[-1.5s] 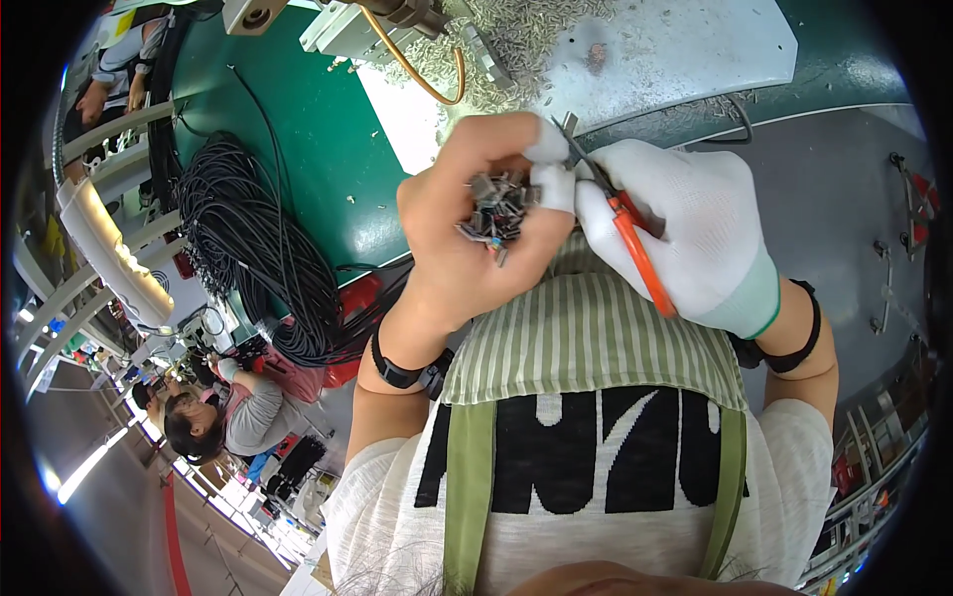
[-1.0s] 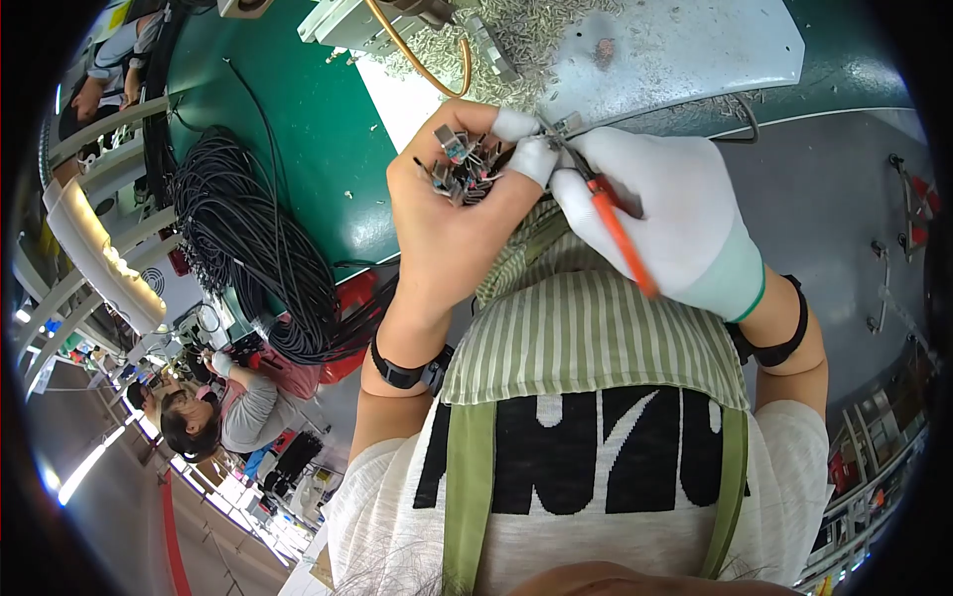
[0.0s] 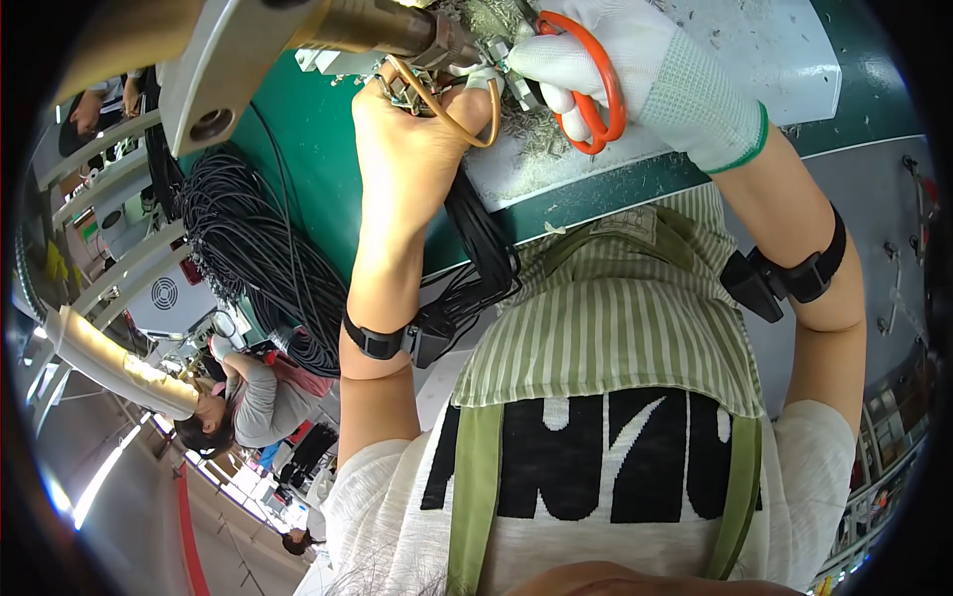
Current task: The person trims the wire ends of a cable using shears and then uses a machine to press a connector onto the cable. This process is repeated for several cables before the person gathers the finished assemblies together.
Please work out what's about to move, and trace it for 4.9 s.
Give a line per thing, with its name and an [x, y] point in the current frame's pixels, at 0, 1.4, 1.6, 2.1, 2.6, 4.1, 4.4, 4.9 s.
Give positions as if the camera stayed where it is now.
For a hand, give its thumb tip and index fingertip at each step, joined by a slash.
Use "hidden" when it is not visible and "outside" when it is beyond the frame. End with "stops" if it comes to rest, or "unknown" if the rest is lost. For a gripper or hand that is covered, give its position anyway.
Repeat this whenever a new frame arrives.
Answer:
orange-handled shears: [578, 60] [734, 152] [600, 237] [663, 223] [665, 273] [587, 233] [595, 223] [572, 59]
bundle of black cables with metal connectors: [454, 186] [425, 212] [513, 242] [517, 315] [515, 331] [473, 214] [455, 192] [444, 180]
left hand: [488, 90]/[473, 77] [492, 179]/[474, 159] [570, 246]/[561, 202] [550, 247]/[569, 232] [580, 298]/[597, 289] [535, 193]/[513, 169] [524, 171]/[508, 157] [470, 89]/[464, 93]
right hand: [511, 56]/[536, 81] [705, 127]/[727, 132] [597, 209]/[626, 189] [624, 220]/[632, 257] [622, 300]/[626, 293] [578, 195]/[590, 181] [551, 215]/[567, 219] [505, 52]/[543, 80]

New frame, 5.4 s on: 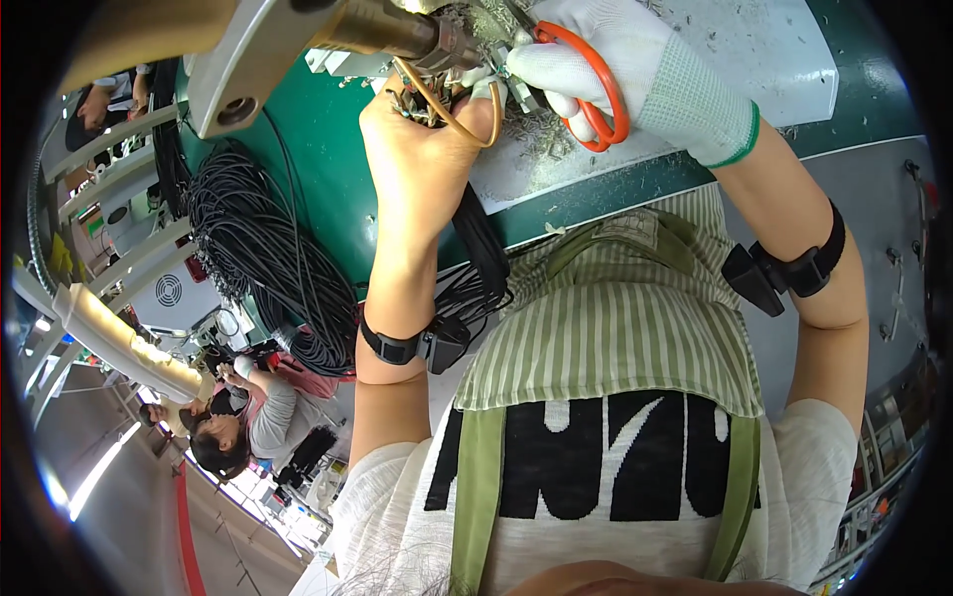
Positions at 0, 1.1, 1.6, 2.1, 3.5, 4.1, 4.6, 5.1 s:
orange-handled shears: [573, 63] [706, 115] [640, 194] [690, 238] [603, 245] [608, 82] [569, 69] [575, 61]
bundle of black cables with metal connectors: [462, 201] [435, 225] [509, 230] [521, 284] [484, 218] [456, 191] [452, 198] [467, 206]
left hand: [491, 93]/[476, 80] [432, 141]/[440, 149] [569, 232]/[562, 209] [574, 250]/[597, 238] [545, 197]/[529, 174] [474, 95]/[467, 100] [483, 99]/[470, 86] [487, 103]/[472, 89]
right hand: [507, 53]/[536, 84] [657, 115]/[673, 125] [600, 204]/[626, 183] [638, 239]/[645, 260] [584, 221]/[598, 204] [555, 85]/[573, 105] [505, 65]/[530, 88] [515, 63]/[538, 87]

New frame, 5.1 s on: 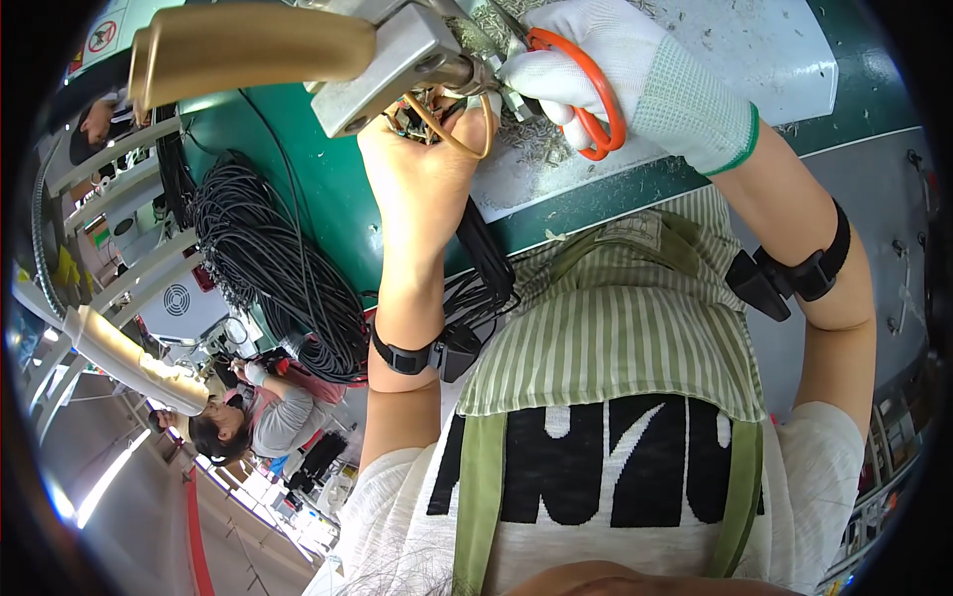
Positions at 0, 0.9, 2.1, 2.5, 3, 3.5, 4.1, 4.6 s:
orange-handled shears: [569, 67] [716, 183] [614, 237] [617, 244] [608, 250] [613, 246] [650, 250] [629, 255]
bundle of black cables with metal connectors: [468, 216] [489, 233] [465, 235] [486, 237] [486, 234] [485, 250] [479, 244] [487, 242]
left hand: [484, 112]/[468, 99] [537, 215]/[528, 200] [538, 207]/[517, 185] [551, 206]/[519, 175] [537, 209]/[510, 185] [551, 210]/[524, 180] [546, 212]/[520, 187] [558, 209]/[529, 175]
right hand: [508, 73]/[533, 95] [651, 176]/[672, 143] [610, 215]/[612, 187] [603, 236]/[603, 207] [600, 226]/[603, 203] [586, 244]/[605, 233] [626, 222]/[639, 207] [589, 253]/[608, 249]

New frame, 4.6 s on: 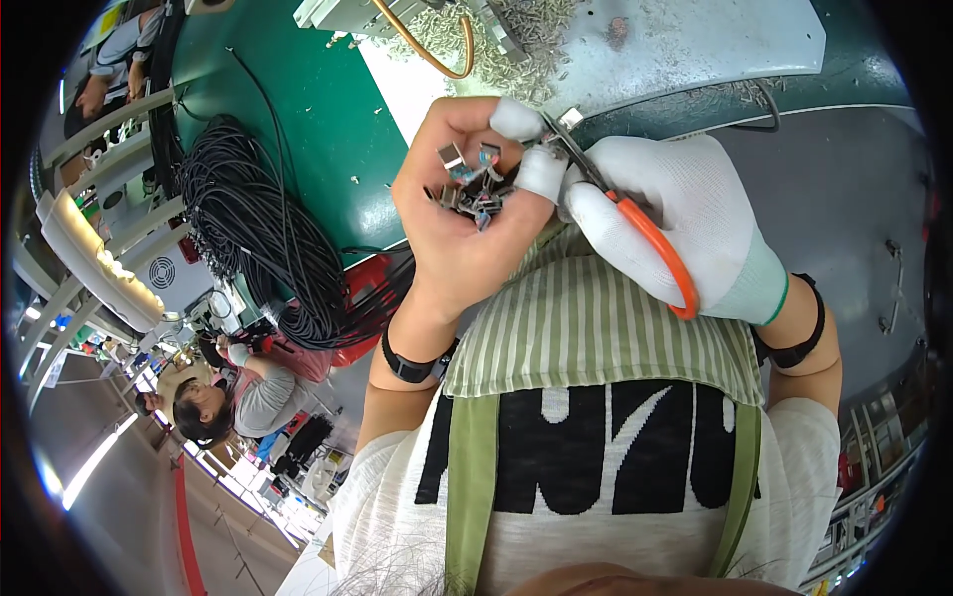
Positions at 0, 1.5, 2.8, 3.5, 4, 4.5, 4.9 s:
orange-handled shears: [625, 209] [640, 43] [783, 110] [588, 197] [610, 178] [598, 160] [686, 106]
bundle of black cables with metal connectors: [474, 188] [455, 160] [419, 177] [453, 156] [455, 131] [459, 122] [456, 133]
left hand: [551, 157]/[520, 119] [473, 50]/[469, 55] [498, 165]/[484, 147] [536, 142]/[519, 127] [536, 118]/[521, 105] [544, 110]/[537, 105] [541, 120]/[528, 108]
right hand: [583, 203]/[603, 203] [565, 5]/[594, 36] [719, 121]/[717, 86] [579, 170]/[580, 131] [569, 165]/[591, 166] [573, 148]/[591, 126] [619, 90]/[640, 89]

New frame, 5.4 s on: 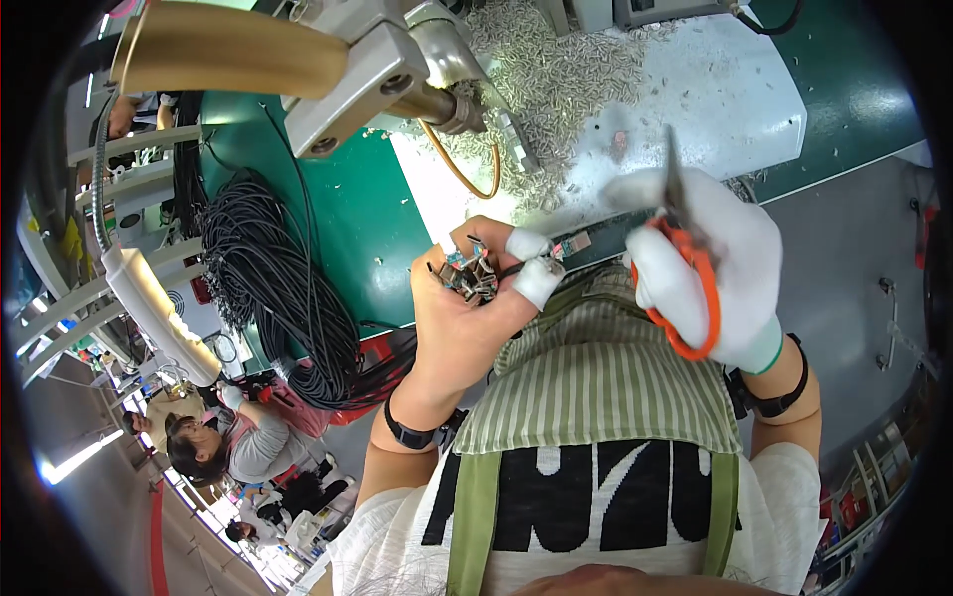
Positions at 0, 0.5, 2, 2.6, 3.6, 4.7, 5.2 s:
orange-handled shears: [681, 250] [628, 306] [572, 136] [573, 131] [621, 270] [630, 271] [598, 274]
bundle of black cables with metal connectors: [471, 271] [475, 277] [471, 256] [481, 263] [524, 286] [490, 272] [483, 264]
left hand: [549, 265]/[531, 248] [550, 270]/[535, 247] [500, 168]/[497, 165] [505, 163]/[487, 157] [541, 269]/[535, 253] [553, 274]/[543, 235] [534, 245]/[515, 222]
right hand: [639, 244]/[617, 207] [617, 294]/[630, 272] [519, 136]/[536, 148] [523, 130]/[547, 154] [599, 249]/[616, 222] [587, 273]/[601, 251] [607, 252]/[611, 234]

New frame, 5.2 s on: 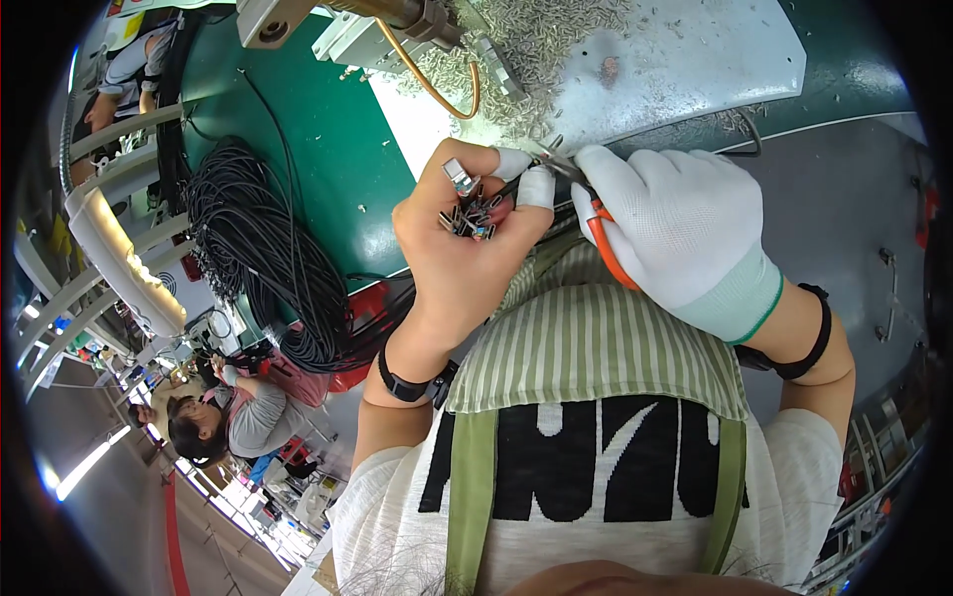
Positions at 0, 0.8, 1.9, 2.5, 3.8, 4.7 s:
orange-handled shears: [599, 218] [593, 219] [560, 60] [559, 62] [586, 229] [578, 229]
bundle of black cables with metal connectors: [474, 209] [459, 190] [454, 190] [455, 187] [447, 213] [470, 220]
left hand: [529, 187]/[507, 162] [532, 173]/[517, 155] [490, 96]/[475, 80] [485, 95]/[474, 83] [517, 188]/[502, 176] [531, 186]/[520, 174]
right hand: [607, 194]/[611, 174] [565, 213]/[579, 205] [504, 57]/[526, 81] [508, 62]/[532, 82] [579, 191]/[577, 152] [571, 195]/[581, 177]

